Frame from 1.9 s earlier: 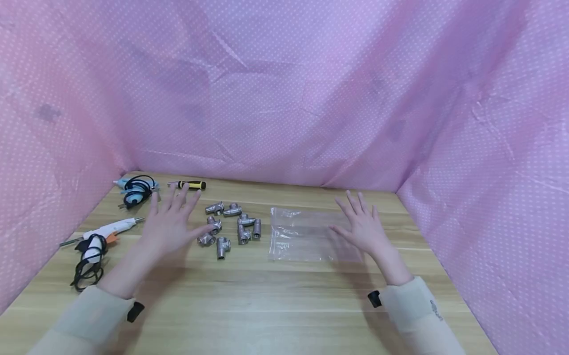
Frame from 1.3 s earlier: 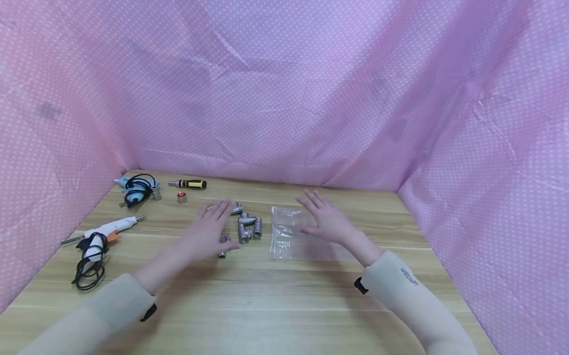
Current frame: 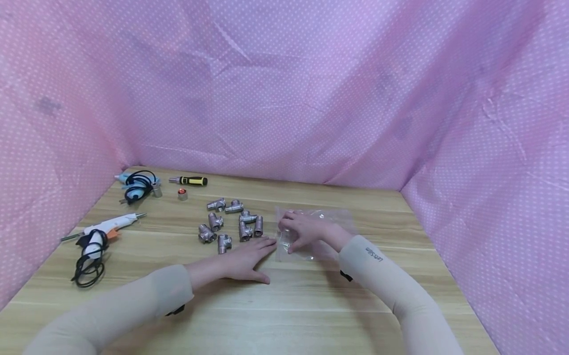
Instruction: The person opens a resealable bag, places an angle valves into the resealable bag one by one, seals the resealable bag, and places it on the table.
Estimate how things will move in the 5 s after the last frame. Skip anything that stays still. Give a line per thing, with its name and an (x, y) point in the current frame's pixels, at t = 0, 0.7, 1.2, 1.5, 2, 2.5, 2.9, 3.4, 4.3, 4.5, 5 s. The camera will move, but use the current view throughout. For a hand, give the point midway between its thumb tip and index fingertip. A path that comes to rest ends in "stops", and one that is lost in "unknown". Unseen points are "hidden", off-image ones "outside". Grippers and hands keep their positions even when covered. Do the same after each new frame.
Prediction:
clear resealable plastic bag: (313, 235) (310, 233) (310, 234) (310, 235) (315, 237) (315, 238) (314, 237) (312, 236) (306, 230) (305, 226) (303, 223)
left hand: (271, 264) (273, 260) (271, 243) (270, 242) (276, 248) (282, 242) (283, 242) (285, 236) (282, 228) (268, 221) (229, 227)
right hand: (280, 241) (289, 236) (302, 230) (309, 233) (313, 232) (306, 240) (303, 232) (297, 218) (297, 223) (297, 218) (294, 214)

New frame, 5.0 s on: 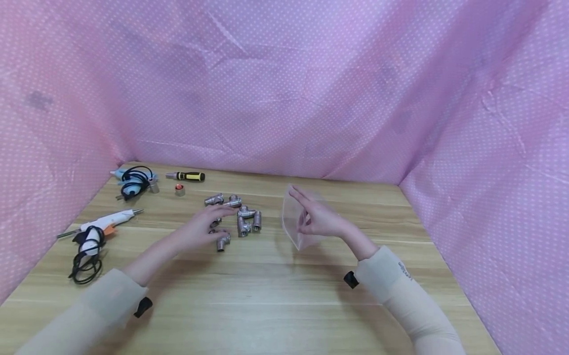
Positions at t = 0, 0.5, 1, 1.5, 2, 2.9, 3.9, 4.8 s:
silver angle valve: (223, 241) (223, 241) (222, 241) (222, 241) (240, 219) (284, 206) (299, 237) (301, 234)
left hand: (228, 224) (222, 235) (220, 245) (221, 245) (239, 223) (281, 207) (278, 215) (222, 218)

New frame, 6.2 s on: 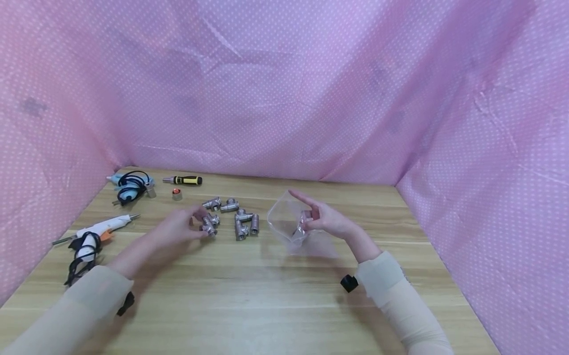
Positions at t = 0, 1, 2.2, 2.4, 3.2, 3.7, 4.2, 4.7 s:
silver angle valve: (208, 226) (245, 198) (277, 222) (302, 237) hidden hidden hidden hidden
left hand: (205, 228) (239, 201) (272, 223) (271, 221) (236, 220) (236, 232) stops

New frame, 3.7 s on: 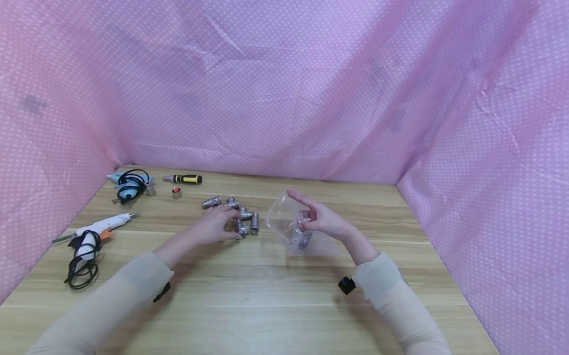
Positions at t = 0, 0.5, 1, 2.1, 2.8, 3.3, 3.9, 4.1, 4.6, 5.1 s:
silver angle valve: (242, 229) (243, 225) (242, 227) (252, 203) (275, 193) (284, 209) (297, 231) hidden hidden hidden
left hand: (237, 229) (239, 231) (238, 232) (245, 207) (269, 198) (281, 213) (276, 212) (276, 212) (259, 204) (222, 208)
right hand: (292, 211) (296, 209) (302, 211) (295, 200) stops

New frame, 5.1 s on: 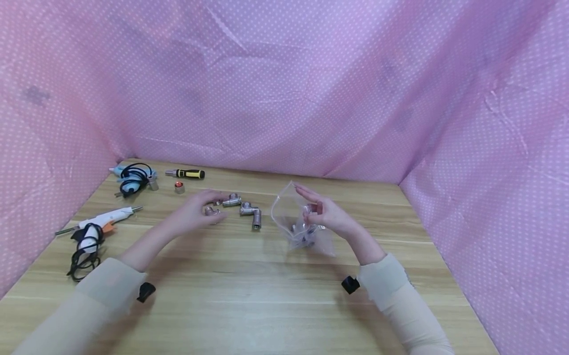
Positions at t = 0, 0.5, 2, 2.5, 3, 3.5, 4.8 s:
silver angle valve: (212, 211) (213, 214) (229, 201) (254, 194) (283, 205) (287, 218) hidden
left hand: (223, 207) (209, 215) (223, 205) (248, 198) (278, 207) (283, 216) (258, 214)

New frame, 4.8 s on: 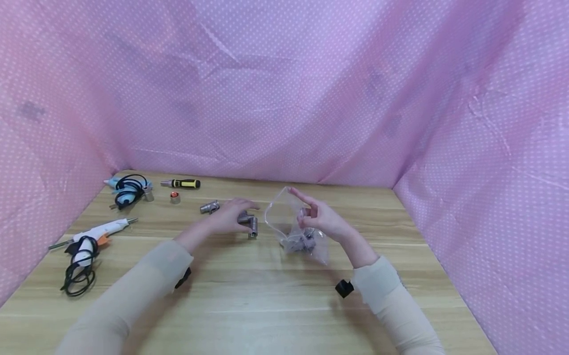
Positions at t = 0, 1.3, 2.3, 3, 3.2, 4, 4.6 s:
silver angle valve: (253, 227) (243, 212) (279, 214) (283, 236) stops
left hand: (253, 221) (241, 215) (276, 218) (267, 207) (257, 205) (239, 213) (238, 217)

